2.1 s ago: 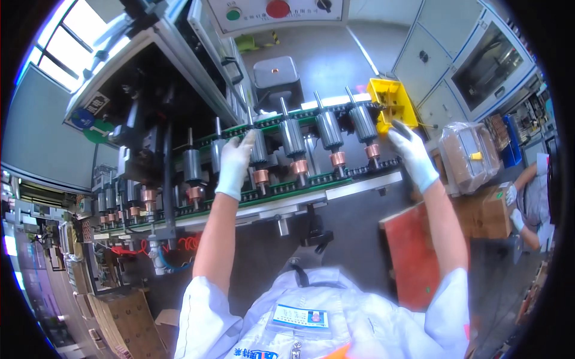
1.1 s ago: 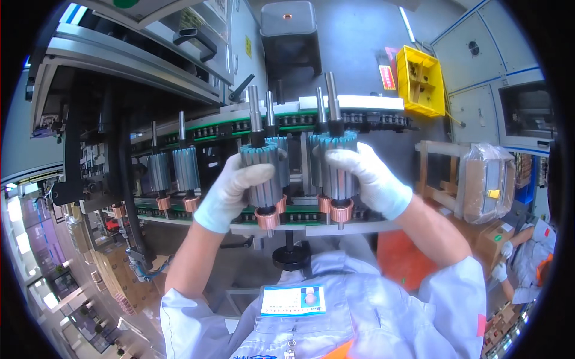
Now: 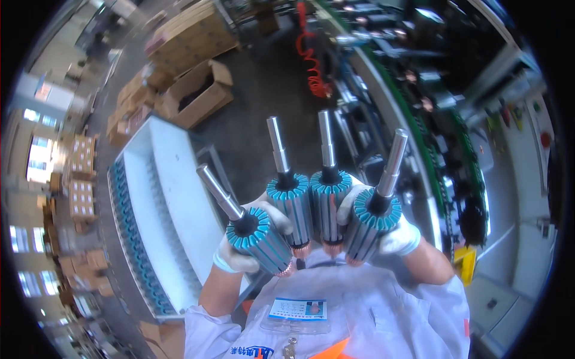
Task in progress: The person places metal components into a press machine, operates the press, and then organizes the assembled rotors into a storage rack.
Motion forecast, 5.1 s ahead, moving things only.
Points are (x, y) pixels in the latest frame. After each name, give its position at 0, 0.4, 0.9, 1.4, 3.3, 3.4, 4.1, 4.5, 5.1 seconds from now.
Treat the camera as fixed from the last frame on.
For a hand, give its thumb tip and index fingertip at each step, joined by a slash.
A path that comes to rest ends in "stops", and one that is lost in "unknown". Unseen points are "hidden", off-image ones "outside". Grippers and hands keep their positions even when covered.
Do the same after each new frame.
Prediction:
rotor with teal end: (261, 242) (158, 230) (146, 228) (134, 176) hidden hidden hidden hidden hidden
rotor with teal end: (371, 224) (165, 187) (132, 185) (135, 149) hidden hidden hidden hidden hidden
rotor with teal end: (291, 209) (176, 206) (152, 212) (138, 170) hidden hidden hidden hidden hidden
rotor with teal end: (331, 205) (178, 191) (144, 195) (143, 160) hidden hidden hidden hidden hidden
left hand: (254, 272)/(283, 231) (156, 247)/(166, 217) (141, 231)/(149, 216) (129, 175)/(134, 172) (139, 133)/(137, 137) (137, 124)/(135, 128) outside outside outside
right hand: (378, 252)/(342, 212) (179, 197)/(188, 189) (136, 184)/(144, 192) (133, 156)/(140, 159) (156, 100)/(153, 102) (161, 92)/(159, 93) outside outside outside

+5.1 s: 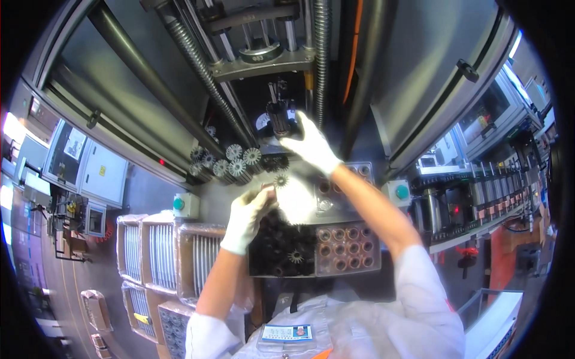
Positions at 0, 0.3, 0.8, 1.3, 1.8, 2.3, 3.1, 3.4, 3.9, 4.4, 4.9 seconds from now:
rotor with black end: (279, 117) (279, 103) (403, 208) (460, 200) hidden hidden hidden hidden hidden hidden hidden
copper commutator ring: (268, 188) (248, 186) (280, 130) (281, 128) (282, 127) (282, 126) hidden hidden hidden hidden hidden
black star-shaped end cap: hidden hidden hidden hidden hidden (281, 165) (299, 221) (284, 137) (286, 105) hidden hidden
slotted steel rotor core: hidden hidden hidden hidden hidden (198, 171) (211, 175) (217, 190) (233, 174) (273, 96) (283, 112)
black star-shaped end cap: hidden hidden hidden hidden hidden hidden hidden hidden hidden (277, 170) (288, 187)
left hand: (264, 191)/(270, 191) (247, 190)/(249, 189) (281, 128)/(279, 124) (282, 137)/(274, 128) (284, 134)/(285, 126) (176, 215)/(176, 199) (224, 189)/(220, 176) (217, 203)/(206, 196) (231, 187)/(217, 180) (272, 108)/(262, 97) (287, 118)/(281, 108)
right hand: (283, 143)/(301, 112) (270, 110)/(282, 98) (397, 218)/(411, 205) (461, 199)/(476, 189) (422, 196)/(428, 181) (283, 190)/(276, 181) (306, 222)/(301, 211) (296, 139)/(290, 127) (297, 98)/(289, 91) (277, 176)/(279, 162) (295, 203)/(287, 191)

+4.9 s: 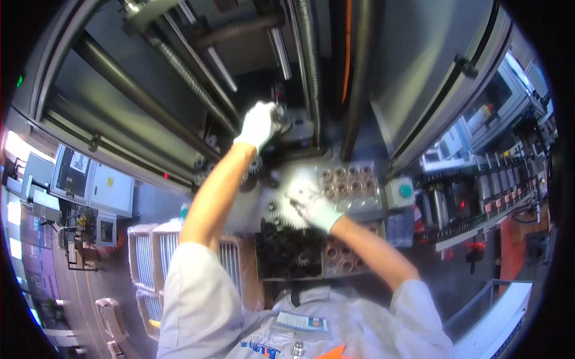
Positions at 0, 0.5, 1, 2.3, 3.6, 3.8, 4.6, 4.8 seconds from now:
copper commutator ring: hidden (322, 190) (322, 190) (322, 190) (323, 192) (306, 227) (226, 353) (229, 356)
black star-shaped end cap: (288, 192) (301, 212) (288, 125) hidden hidden hidden hidden hidden
steel shaft: hidden hidden (211, 257) (247, 51) hidden hidden hidden hidden
left hand: (283, 123)/(276, 114) (219, 249)/(214, 243) (215, 257)/(212, 251) (262, 44)/(260, 61) (327, 198)/(322, 192) (329, 193)/(321, 188) outside/(220, 356) outside
right hand: (296, 206)/(288, 195) (306, 212)/(303, 207) (291, 119)/(286, 110) (380, 238)/(378, 227) (355, 230)/(347, 213) (355, 228)/(348, 213) (211, 328)/(205, 334) (209, 325)/(208, 331)

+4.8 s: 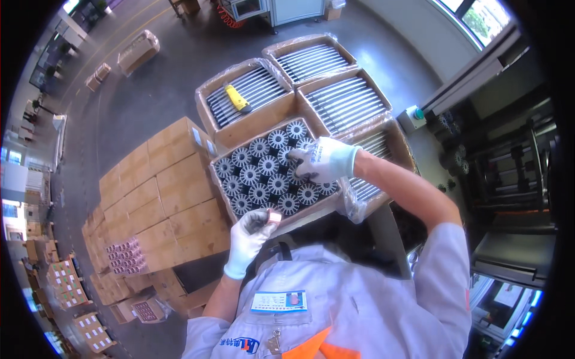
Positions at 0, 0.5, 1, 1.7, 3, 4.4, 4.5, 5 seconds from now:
copper commutator ring: (275, 216) (266, 213) (260, 185) (254, 190) (347, 186) (429, 192) (435, 186) (475, 177)
slotted steel rotor core: hidden hidden hidden hidden hidden (484, 173) (491, 167) (469, 260)
pair of slotted steel cores: (290, 162) (292, 157) (413, 141) hidden hidden hidden hidden hidden
pair of slotted steel cores: hidden hidden hidden (314, 156) (414, 152) hidden hidden hidden
left hand: (274, 225)/(271, 216) (266, 219)/(260, 214) (256, 192)/(252, 186) (255, 200)/(247, 194) (337, 196)/(336, 186) (422, 190)/(420, 186) (427, 185)/(426, 182) (473, 177)/(473, 174)
right hand: (315, 175)/(300, 176) (306, 187)/(296, 177) (404, 150)/(410, 143) (362, 158)/(355, 143) (406, 164)/(410, 155) (481, 165)/(487, 172) (486, 163)/(492, 168) (457, 256)/(467, 252)

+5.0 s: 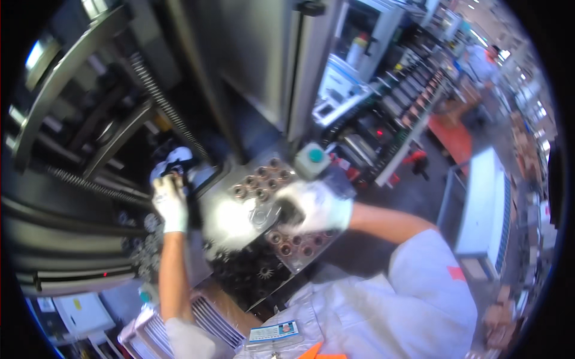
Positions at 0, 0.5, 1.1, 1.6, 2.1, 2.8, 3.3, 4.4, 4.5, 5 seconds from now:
copper commutator ring: (175, 182) hidden hidden (182, 169) hidden hidden hidden hidden hidden hidden
slotted steel rotor core: (289, 211) (379, 125) hidden hidden hidden hidden hidden hidden hidden hidden
black star-shaped end cap: hidden hidden hidden (213, 219) (265, 215) (162, 145) hidden hidden hidden hidden
slotted steel rotor core: (146, 275) (146, 275) (146, 275) (146, 275) (166, 264) (163, 264) (141, 173) (160, 150) (164, 153) (166, 157)
left hand: (177, 179)/(173, 180) (179, 168)/(170, 166) (184, 180)/(177, 170) (154, 283)/(140, 274) (172, 268)/(163, 260) (176, 271)/(164, 272) (152, 178)/(139, 178) (163, 151)/(152, 140) (172, 156)/(162, 147) (197, 314)/(190, 308)
right hand: (286, 228)/(278, 197) (377, 126)/(386, 114) (265, 233)/(252, 222) (216, 219)/(206, 215) (270, 217)/(261, 212) (169, 138)/(162, 127) (228, 211)/(219, 194) (267, 247)/(258, 241) (271, 233)/(258, 227) (259, 228)/(256, 225)

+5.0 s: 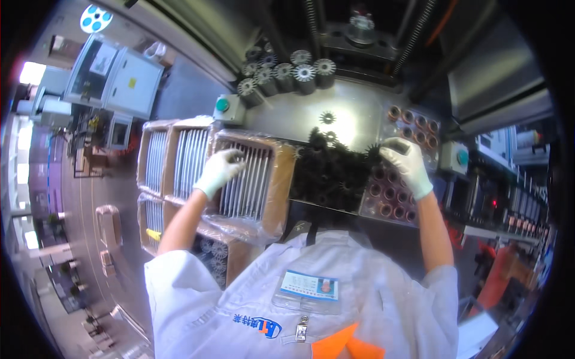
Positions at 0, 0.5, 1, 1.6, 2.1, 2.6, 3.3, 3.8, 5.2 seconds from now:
black star-shaped end cap: (374, 153) (350, 96) (376, 23) (358, 26) hidden hidden hidden hidden hidden
steel shaft: hidden hidden (256, 177) (249, 227) (237, 177) outside hidden hidden hidden
left hand: (243, 164)/(242, 154) (272, 163)/(262, 154) (261, 177)/(262, 167) (242, 212)/(255, 220) (234, 214)/(239, 197) outside (389, 37)/(378, 10) (378, 206)/(378, 192) (365, 218)/(365, 210)
right hand: (382, 151)/(380, 147) (360, 96)/(357, 84) (377, 17)/(377, 8) (369, 27)/(362, 18) (376, 38)/(365, 20) (420, 169)/(420, 159) (473, 165)/(482, 149) (449, 171)/(453, 157) (414, 178)/(413, 165)

